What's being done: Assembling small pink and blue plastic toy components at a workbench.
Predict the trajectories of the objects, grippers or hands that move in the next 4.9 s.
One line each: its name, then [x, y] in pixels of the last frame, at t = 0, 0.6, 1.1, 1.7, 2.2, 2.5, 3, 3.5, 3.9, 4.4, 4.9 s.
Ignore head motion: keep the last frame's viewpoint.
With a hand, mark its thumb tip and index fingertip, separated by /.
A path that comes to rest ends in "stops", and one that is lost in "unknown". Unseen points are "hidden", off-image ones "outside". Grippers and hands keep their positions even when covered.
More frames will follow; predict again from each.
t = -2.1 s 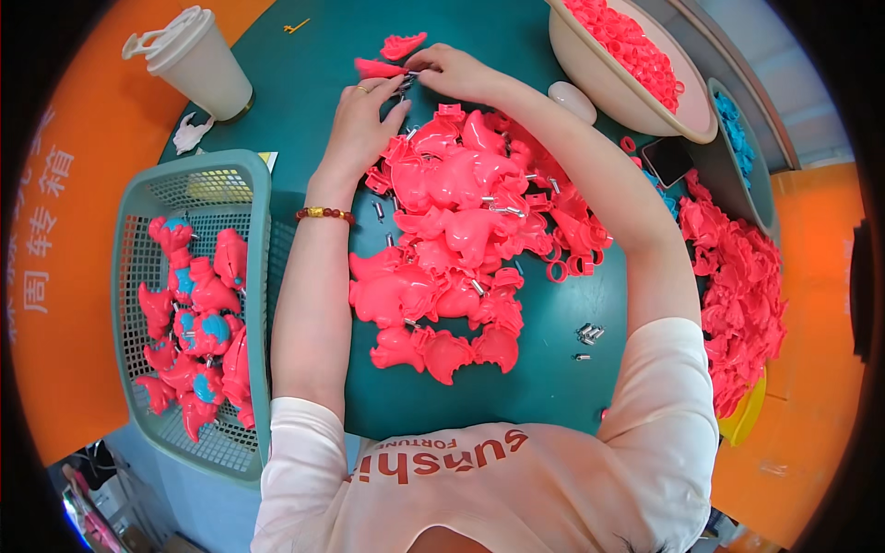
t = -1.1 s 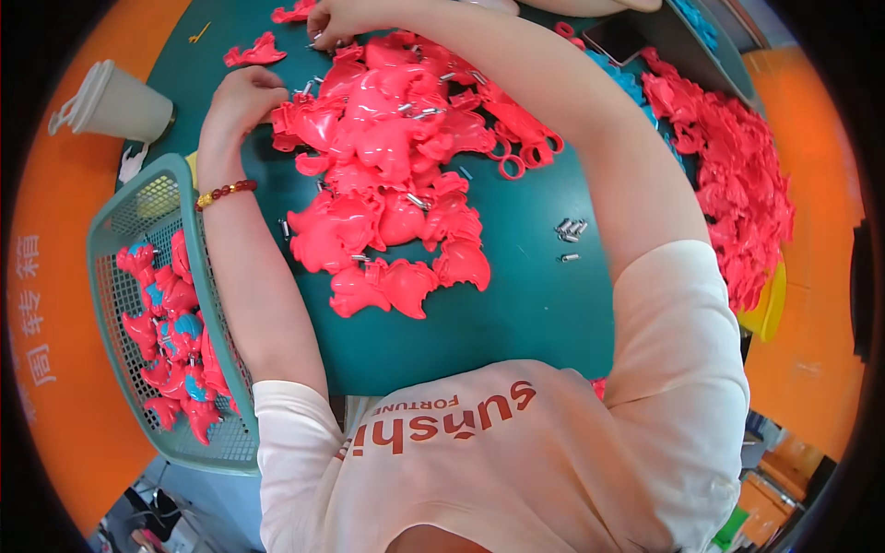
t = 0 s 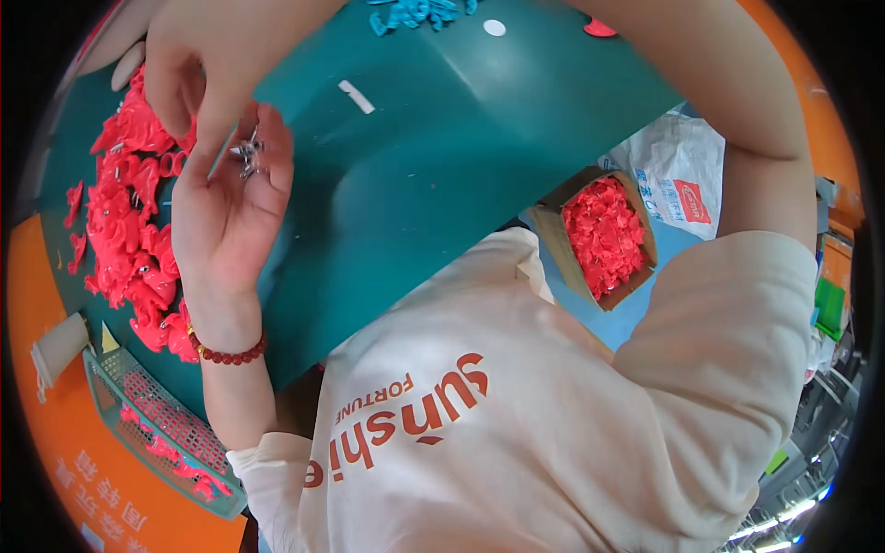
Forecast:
bunch of small metal springs: [249, 153] [269, 127] [280, 118] [249, 148] stops
pink toy shell half: hidden [200, 283] [200, 283] [200, 283] [200, 283] [200, 283] [200, 283] [226, 290] [221, 248] [241, 249] [236, 249]
left hand: [196, 145]/[209, 118] [299, 118]/[271, 115] [302, 118]/[250, 100] [228, 251]/[210, 247] [186, 273]/[176, 269] [163, 294]/[152, 292] [181, 295]/[169, 291] [208, 288]/[194, 258] [226, 276]/[209, 259] [250, 268]/[238, 233] [178, 273]/[157, 269]
right hand: [231, 110]/[230, 95] [385, 71]/[378, 72] [234, 92]/[218, 94] [187, 200]/[185, 197] [184, 192]/[181, 192] [180, 191]/[179, 190] [185, 178]/[178, 181] [233, 163]/[219, 161] [321, 158]/[287, 163] [329, 158]/[298, 161] [324, 161]/[296, 163]

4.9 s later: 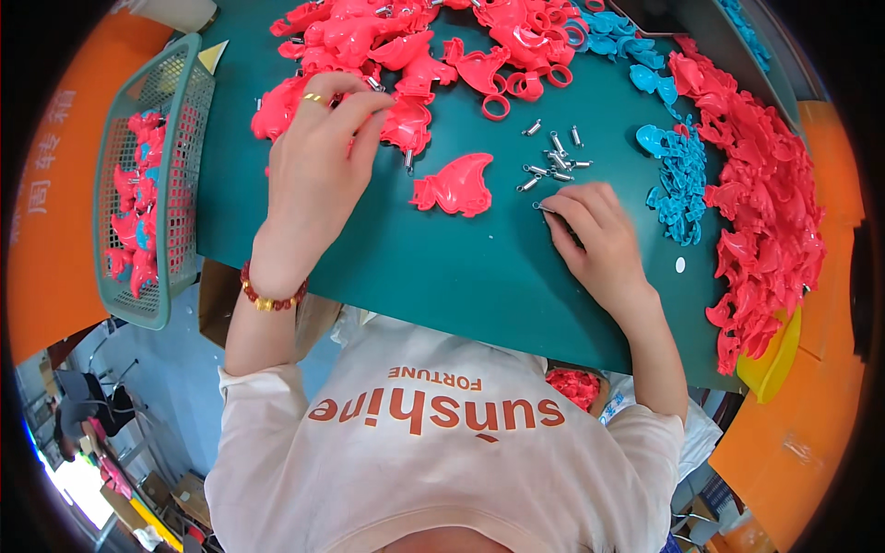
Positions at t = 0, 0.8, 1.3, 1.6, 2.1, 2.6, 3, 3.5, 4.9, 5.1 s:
pink toy shell half with spring: hidden hidden [383, 52] [504, 197] [537, 238] [538, 231] [531, 237] [531, 271] [517, 254] [515, 248]
small blue toy teeth piece: hidden hidden hidden hidden [629, 196] [558, 211] [559, 219] [558, 268] [547, 250] [543, 246]
pink toy shell half with spring: [405, 124] [404, 113] [370, 129] stops
small metal spring: [541, 206] [545, 208] [584, 226] stops
left hand: [384, 121]/[378, 93] [383, 108]/[391, 74] [358, 66]/[366, 14] [478, 202]/[492, 153] [520, 277]/[529, 193] [520, 277]/[520, 182] [524, 294]/[518, 190] [517, 340]/[532, 223] [509, 289]/[511, 210] [497, 266]/[518, 214]
right hand: [557, 219]/[556, 203] [556, 220]/[557, 204] [684, 178]/[686, 164] [661, 198]/[670, 195] [635, 212]/[640, 183] [575, 233]/[579, 221] [573, 242]/[580, 237] [549, 279]/[557, 251] [550, 268]/[557, 239] [545, 266]/[561, 227]

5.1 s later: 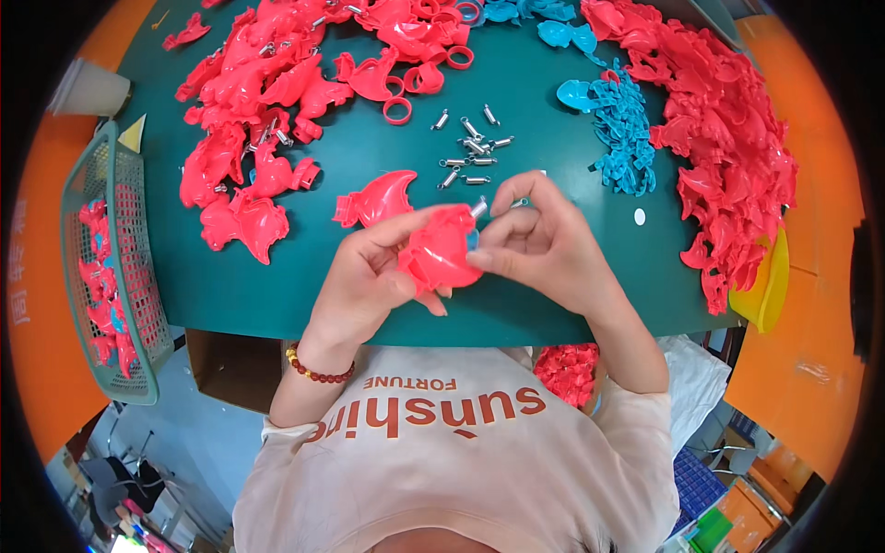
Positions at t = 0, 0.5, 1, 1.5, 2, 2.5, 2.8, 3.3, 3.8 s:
pink toy shell half with spring: [441, 252] [429, 245] [445, 244] [443, 246] [441, 248] [462, 311] [462, 284] [458, 258] [457, 263]
small blue toy teeth piece: [473, 241] [462, 249] [475, 257] [470, 260] [468, 263] [477, 262] [483, 262] [472, 226] [471, 226]
curved blue toy belly piece: [574, 94] [542, 134] [502, 185] [439, 215] [433, 214] [452, 293] [433, 279] [412, 262] [419, 263]
pink toy shell matching half: hidden hidden hidden hidden hidden hidden hidden [567, 169] [489, 201]
left hand: [421, 277]/[444, 213] [337, 223]/[449, 208] [364, 201]/[470, 212] [369, 200]/[460, 208] [371, 200]/[459, 212] [415, 254]/[471, 271] [418, 273]/[459, 249] [384, 258]/[458, 210] [386, 255]/[451, 217]
right hand: [481, 259]/[491, 214] [599, 103]/[562, 76] [516, 185]/[509, 156] [486, 212]/[461, 198] [479, 211]/[460, 198] [492, 277]/[458, 250] [637, 80]/[627, 58] [595, 165]/[578, 129] [504, 241]/[522, 140]

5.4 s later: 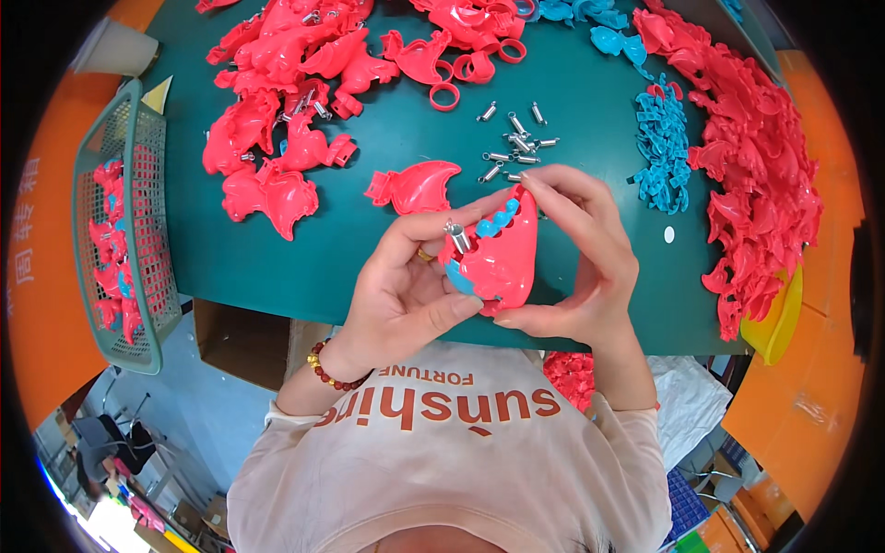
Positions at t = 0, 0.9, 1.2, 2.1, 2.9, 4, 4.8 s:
pink toy shell half with spring: [473, 267] [486, 256] [505, 237] [609, 196] [571, 211] [523, 248] [493, 277]
curved blue toy belly piece: [458, 276] [502, 260] [522, 241] [616, 195] [579, 211] [515, 241] [489, 269]
pink toy shell matching half: [509, 256] [528, 256] [549, 245] [614, 211] [577, 236] [535, 266] [510, 296]
pink plastic ring: [444, 95] [444, 95] [444, 95] [444, 95] [487, 173] [474, 252] [456, 316]
left hand: [477, 310]/[472, 219] [493, 326]/[486, 196] [493, 327]/[482, 199] [417, 134]/[422, 117] [484, 210]/[493, 165] [518, 309]/[493, 174] [531, 296]/[507, 211]
right hand: [494, 316]/[531, 182] [529, 283]/[509, 187] [538, 279]/[521, 190] [587, 224]/[621, 171] [533, 266]/[581, 169] [500, 299]/[532, 197] [517, 289]/[487, 249]

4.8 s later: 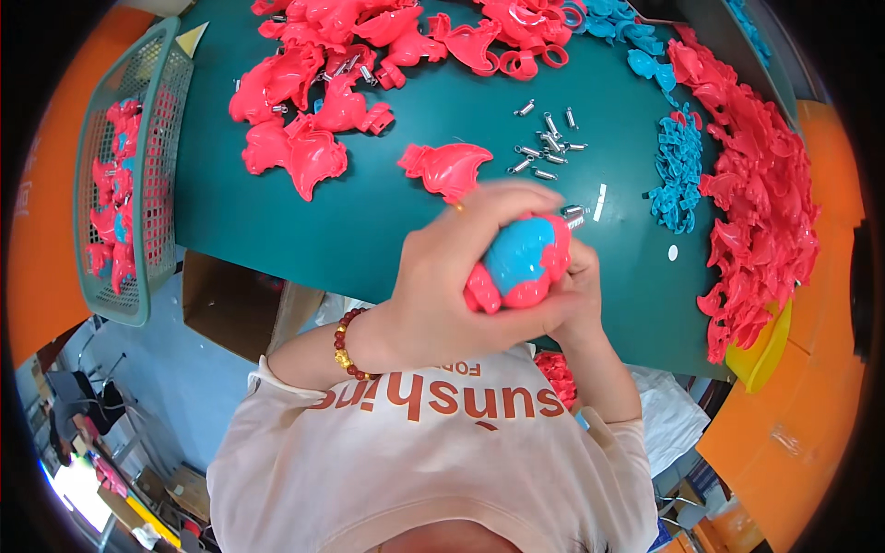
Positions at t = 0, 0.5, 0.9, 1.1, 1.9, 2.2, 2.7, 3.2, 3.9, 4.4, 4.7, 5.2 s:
pink toy shell half: [448, 167] [448, 167] [448, 167] [470, 186] [497, 160] stops
pink toy shell half with spring: [520, 260] [85, 181] [103, 197] [103, 197] [103, 197] [103, 197] hidden hidden hidden hidden hidden hidden
curved blue toy belly piece: [519, 252] [76, 182] [98, 199] hidden hidden hidden hidden hidden hidden hidden hidden hidden
pink toy shell matching half: [535, 281] [95, 188] hidden hidden hidden hidden hidden hidden hidden hidden hidden hidden
pink plastic ring: [481, 293] [93, 208] hidden hidden hidden hidden hidden hidden hidden hidden hidden hidden
pink toy shell half with spring: [346, 111] [346, 111] [346, 111] [346, 111] [344, 106] [343, 104] [496, 207] [489, 207] [504, 227] [502, 213] [511, 222] [501, 213]
small metal spring: [567, 210] [567, 210] [567, 210] [567, 210] [560, 203] [567, 206] [540, 201] [569, 218] [567, 233] stops
small metal spring: hidden [546, 173] [538, 181] [533, 187] [543, 185] [546, 185] [561, 195] [574, 203] stops
left hand: [552, 285]/[547, 197] [116, 143]/[75, 153] [431, 170]/[448, 120] [450, 183]/[453, 151] [381, 122]/[378, 86] [355, 113]/[363, 72] [456, 213]/[466, 185] [455, 216]/[464, 196] [466, 225]/[477, 206] [468, 220]/[476, 197] [482, 227]/[485, 204] [470, 222]/[477, 200]
right hand: [537, 278]/[508, 237] [552, 226]/[545, 193] [544, 184]/[532, 166] [548, 208]/[543, 190] [559, 212]/[564, 195] [565, 216]/[571, 197] [545, 215]/[549, 194] [596, 225]/[601, 213] [662, 210]/[668, 204] [668, 207]/[670, 194] [651, 211]/[646, 189] [652, 207]/[657, 194]

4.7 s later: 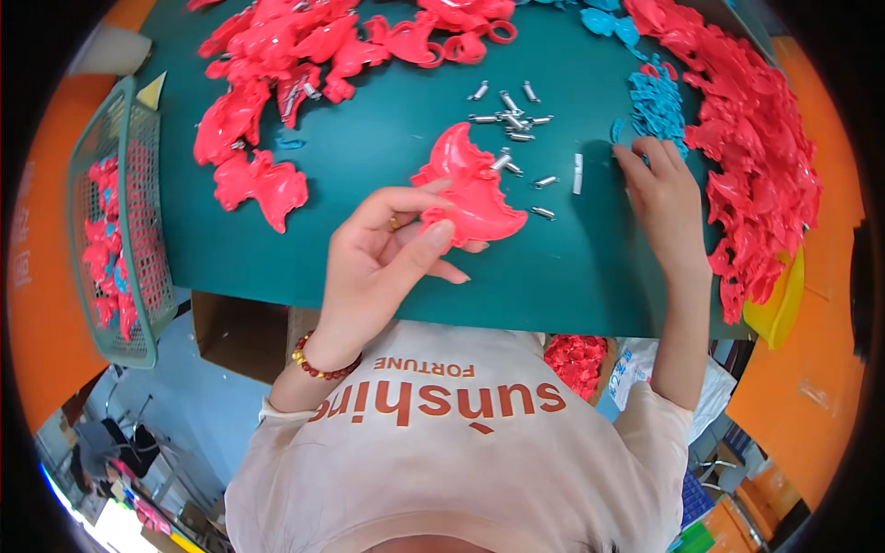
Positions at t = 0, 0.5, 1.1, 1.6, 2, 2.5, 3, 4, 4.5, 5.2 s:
pink toy shell half with spring: [476, 213] [462, 206] [484, 210] [473, 206] [477, 228] [449, 229] [414, 213] [451, 210] [447, 214] [454, 221]
small blue toy teeth piece: hidden [633, 159] [520, 186] [505, 180] [512, 205] [490, 214] [448, 219] [484, 224] stops
curved blue toy belly piece: hidden hidden hidden hidden hidden hidden hidden [454, 163] [447, 169] [447, 181]
left hand: [442, 225]/[445, 200] [429, 222]/[435, 198] [447, 232]/[449, 203] [459, 250]/[444, 214] [444, 259]/[437, 226] [382, 238]/[445, 160] [304, 174]/[433, 158] [354, 163]/[471, 177] [343, 167]/[468, 179] [366, 174]/[470, 187]
right hand: [634, 173]/[624, 150] [634, 169]/[637, 154] [539, 198]/[547, 152] [515, 196]/[513, 181] [520, 209]/[520, 195] [496, 240]/[494, 225] [607, 27]/[594, 2] [506, 169]/[498, 154] [505, 172]/[490, 159] [507, 201]/[482, 173]

